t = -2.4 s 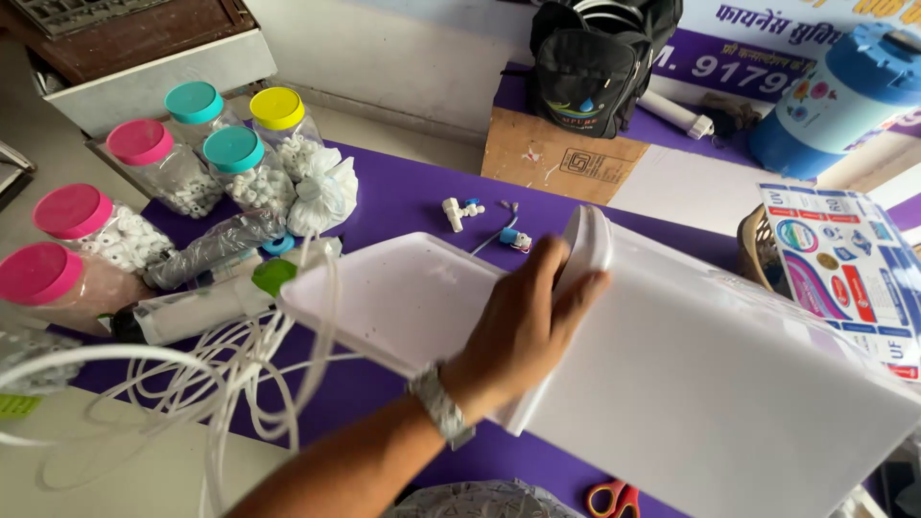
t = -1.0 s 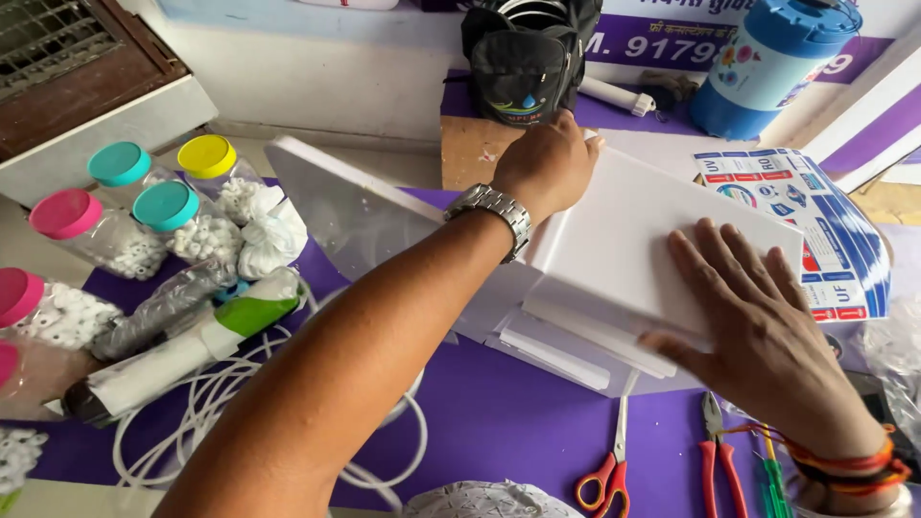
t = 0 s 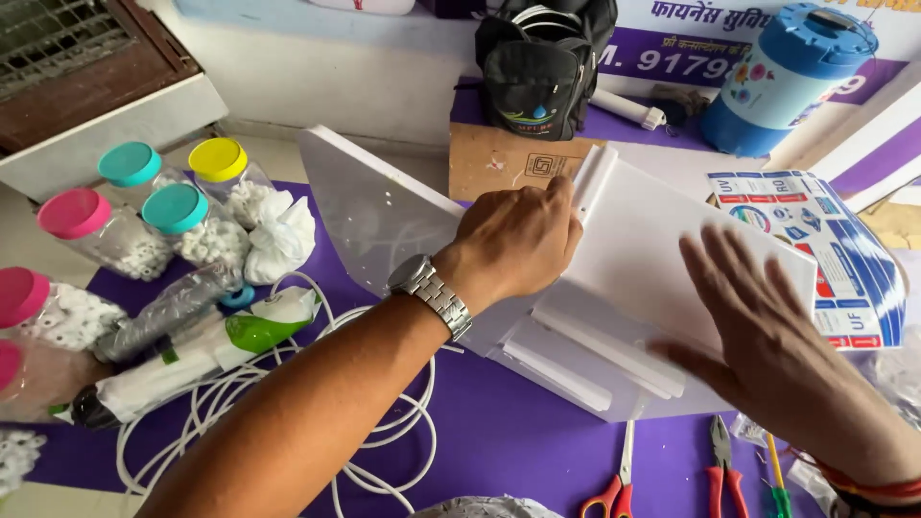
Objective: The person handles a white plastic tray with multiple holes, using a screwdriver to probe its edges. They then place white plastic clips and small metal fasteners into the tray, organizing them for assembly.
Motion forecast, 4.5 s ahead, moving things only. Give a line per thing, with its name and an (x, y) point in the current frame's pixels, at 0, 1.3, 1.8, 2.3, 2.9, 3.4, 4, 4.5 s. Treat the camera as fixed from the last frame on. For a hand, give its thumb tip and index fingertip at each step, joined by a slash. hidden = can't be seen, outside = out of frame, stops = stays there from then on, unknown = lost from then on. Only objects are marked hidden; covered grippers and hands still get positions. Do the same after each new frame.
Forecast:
white plastic tank: (655, 288) (672, 280) (672, 280) (672, 280) (662, 291) (730, 373) (622, 370) (599, 364)
coil of white tubing: (237, 403) (237, 403) (237, 403) (243, 428) (359, 433) stops
left hand: (575, 210)/(553, 203) (560, 203)/(521, 210) (560, 181)/(523, 204) (568, 180)/(529, 210) (567, 180)/(535, 197) (569, 180)/(532, 211) (568, 185)/(532, 213) (559, 186)/(521, 212)
right hand: (653, 346)/(691, 232) (667, 262)/(674, 176) (429, 486)/(428, 380) (428, 464)/(406, 377) (694, 337)/(689, 300) (710, 414)/(767, 417) (472, 437)/(505, 430) (564, 404)/(613, 374)

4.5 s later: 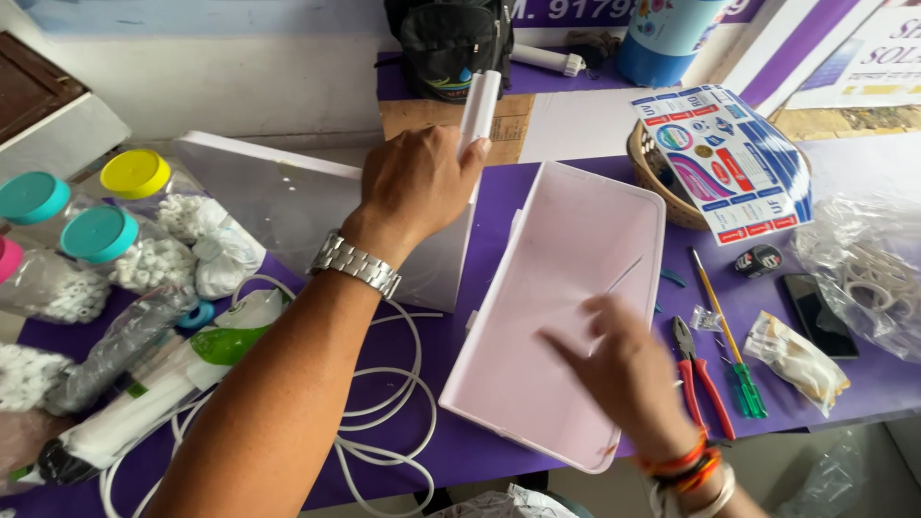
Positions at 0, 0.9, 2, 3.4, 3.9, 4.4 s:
white plastic tank: (561, 309) (574, 326) (700, 307) hidden hidden outside
white L-shaped tray with holes: (338, 209) (348, 211) (325, 228) (325, 228) hidden hidden
left hand: (489, 145)/(458, 177) (488, 145)/(449, 184) (483, 173)/(407, 131) unknown
right hand: (536, 352)/(576, 316) (653, 343)/(647, 367) (804, 345)/(788, 351) unknown

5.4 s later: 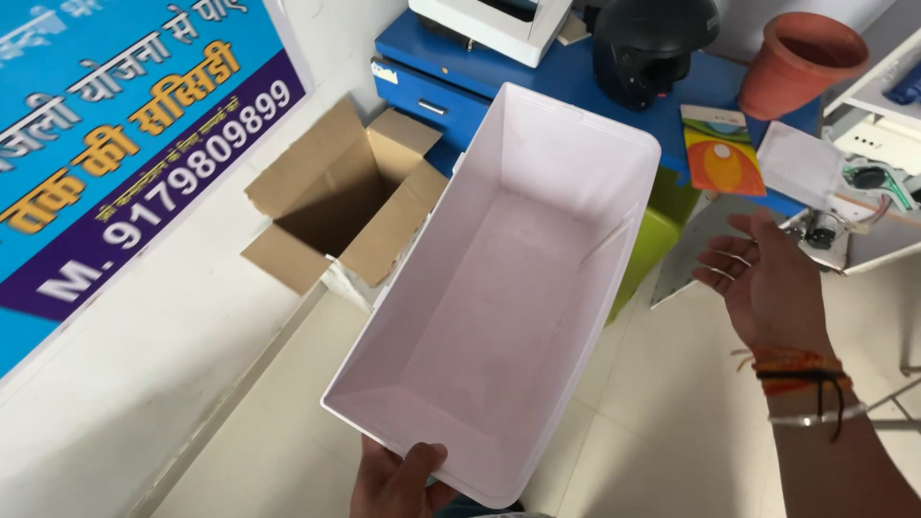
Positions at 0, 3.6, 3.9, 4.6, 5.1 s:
white plastic tank: (497, 288) (563, 91) stops
left hand: (436, 444)/(400, 390) (504, 241)/(467, 254) (506, 333)/(472, 334) (483, 356)/(460, 333) (391, 363)/(393, 344)

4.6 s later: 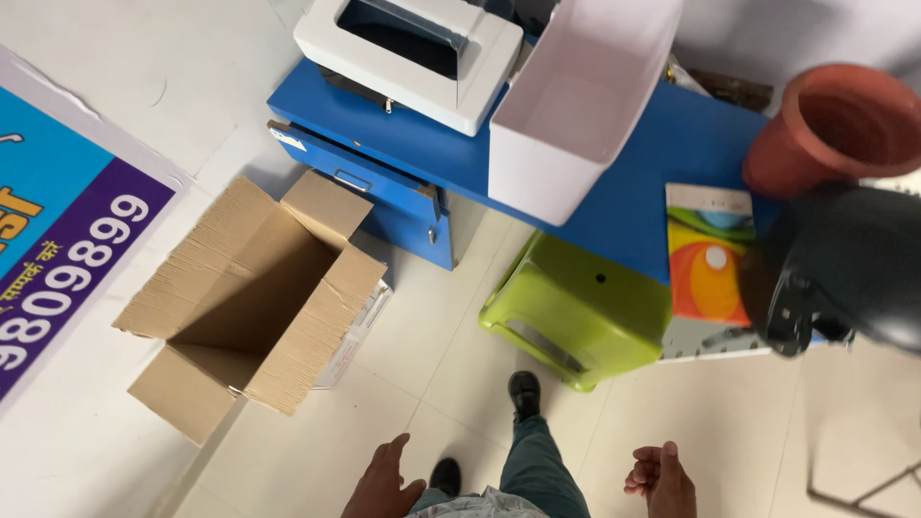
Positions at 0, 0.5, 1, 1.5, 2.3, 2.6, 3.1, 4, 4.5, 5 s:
left hand: (419, 482)/(401, 435) (312, 468)/(324, 431) (290, 449)/(312, 413) (190, 454)/(207, 442) (184, 441)/(208, 434) outside outside unknown
right hand: (670, 441)/(633, 457) outside unknown

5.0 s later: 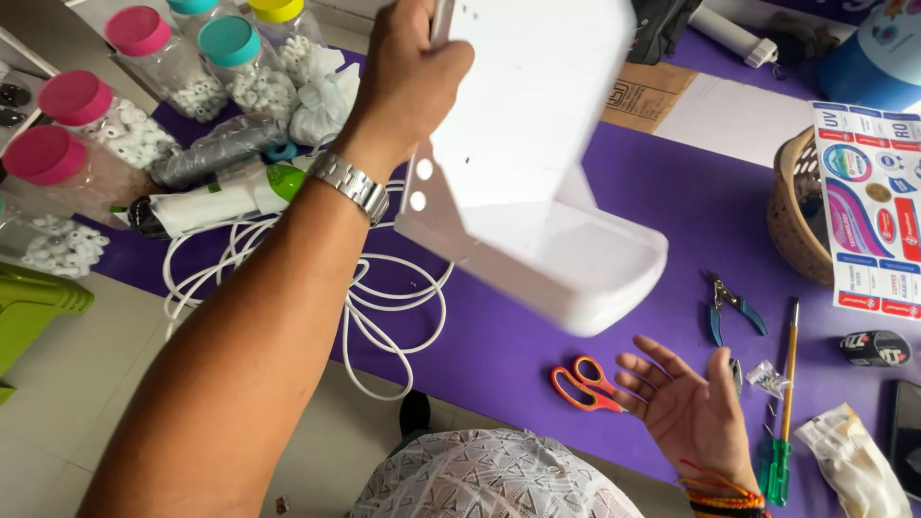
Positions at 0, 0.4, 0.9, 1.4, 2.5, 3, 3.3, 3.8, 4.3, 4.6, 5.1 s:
white L-shaped tray with holes: (532, 165) (567, 204) (613, 207) (614, 205) (640, 234) stops
left hand: (452, 43)/(445, 49) (480, 148)/(490, 144) (513, 110)/(507, 91) (518, 103)/(514, 88) outside/(384, 512) unknown
right hand: (709, 348)/(635, 346) (634, 338)/(616, 336) (616, 327)/(601, 333) (626, 362)/(608, 356) (591, 445)/(579, 431) (634, 488)/(617, 476) (651, 497)/(635, 485) outside outside outside outside

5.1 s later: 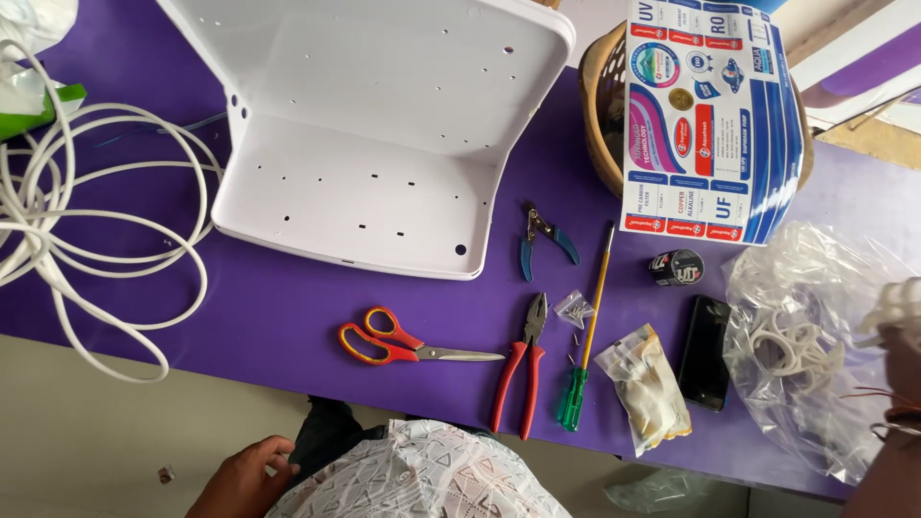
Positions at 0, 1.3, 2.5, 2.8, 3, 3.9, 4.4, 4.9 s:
bunch of white plastic clips: (898, 309) (425, 370) (313, 328) (316, 328) (311, 326) (323, 331) (323, 325) (337, 321)
clear plastic bag of clips: (813, 345) (813, 345) (813, 345) (860, 344) (880, 352) (743, 315) stops
printed sticker sheet: (708, 127) (708, 127) (708, 127) (708, 127) (708, 127) (771, 81) (727, 128) (753, 73)
left hand: (294, 466)/(287, 448) (424, 376)/(426, 325) (316, 324)/(307, 308) (324, 331)/(303, 305) (320, 327)/(304, 304) (330, 332)/(312, 306) (329, 328)/(314, 307) (328, 312)/(328, 305)
right hand: (880, 326)/(894, 323) (431, 392)/(421, 370) (769, 358)/(806, 346) (838, 363)/(848, 365) (879, 379)/(883, 379) (846, 186)/(835, 184) (694, 215)/(693, 227) (754, 178)/(746, 174)

